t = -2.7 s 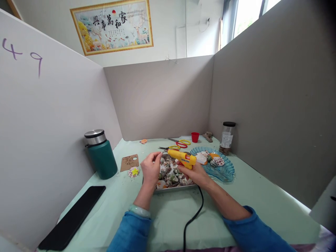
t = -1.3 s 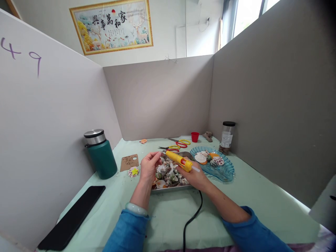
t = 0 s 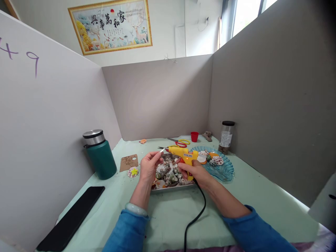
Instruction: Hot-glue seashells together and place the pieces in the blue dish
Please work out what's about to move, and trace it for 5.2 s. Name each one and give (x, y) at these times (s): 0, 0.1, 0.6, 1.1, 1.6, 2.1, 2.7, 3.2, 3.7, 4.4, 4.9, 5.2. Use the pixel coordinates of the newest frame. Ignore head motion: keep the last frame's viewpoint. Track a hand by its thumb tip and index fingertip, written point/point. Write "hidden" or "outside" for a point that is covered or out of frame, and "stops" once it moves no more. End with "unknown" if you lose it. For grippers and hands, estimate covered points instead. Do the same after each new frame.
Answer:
right hand: (179, 164)/(177, 164) (178, 164)/(178, 165) (177, 166)/(180, 169) (178, 163)/(182, 169) (178, 165)/(177, 166) stops

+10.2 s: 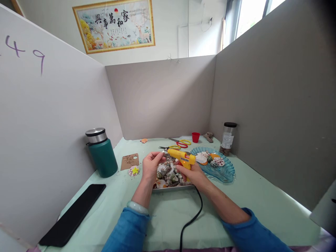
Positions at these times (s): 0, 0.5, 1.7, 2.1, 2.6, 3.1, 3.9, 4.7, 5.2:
yellow hot glue gun: (184, 158) (186, 158) (185, 158) (184, 158) (183, 159) (185, 158) (186, 158) (184, 157) (174, 174)
left hand: (165, 153)/(162, 154) (164, 153)/(162, 154) (164, 153)/(161, 154) (164, 153)/(162, 154) (164, 152)/(162, 154) (164, 152)/(162, 154) (164, 153)/(162, 154) (160, 151)/(157, 153) (158, 151)/(155, 152)

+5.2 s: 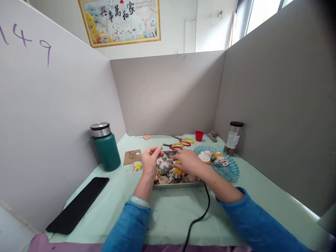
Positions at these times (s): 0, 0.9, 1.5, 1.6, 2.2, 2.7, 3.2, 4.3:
small white seashell: (161, 148) (164, 146) (168, 150) (169, 149) (172, 152) stops
left hand: (162, 147)/(159, 149) (164, 148)/(162, 150) (166, 152)/(167, 153) (166, 152)/(168, 153) (169, 155)/(173, 157) stops
right hand: (175, 166)/(178, 163) (180, 148)/(178, 149) (177, 153)/(178, 151) stops

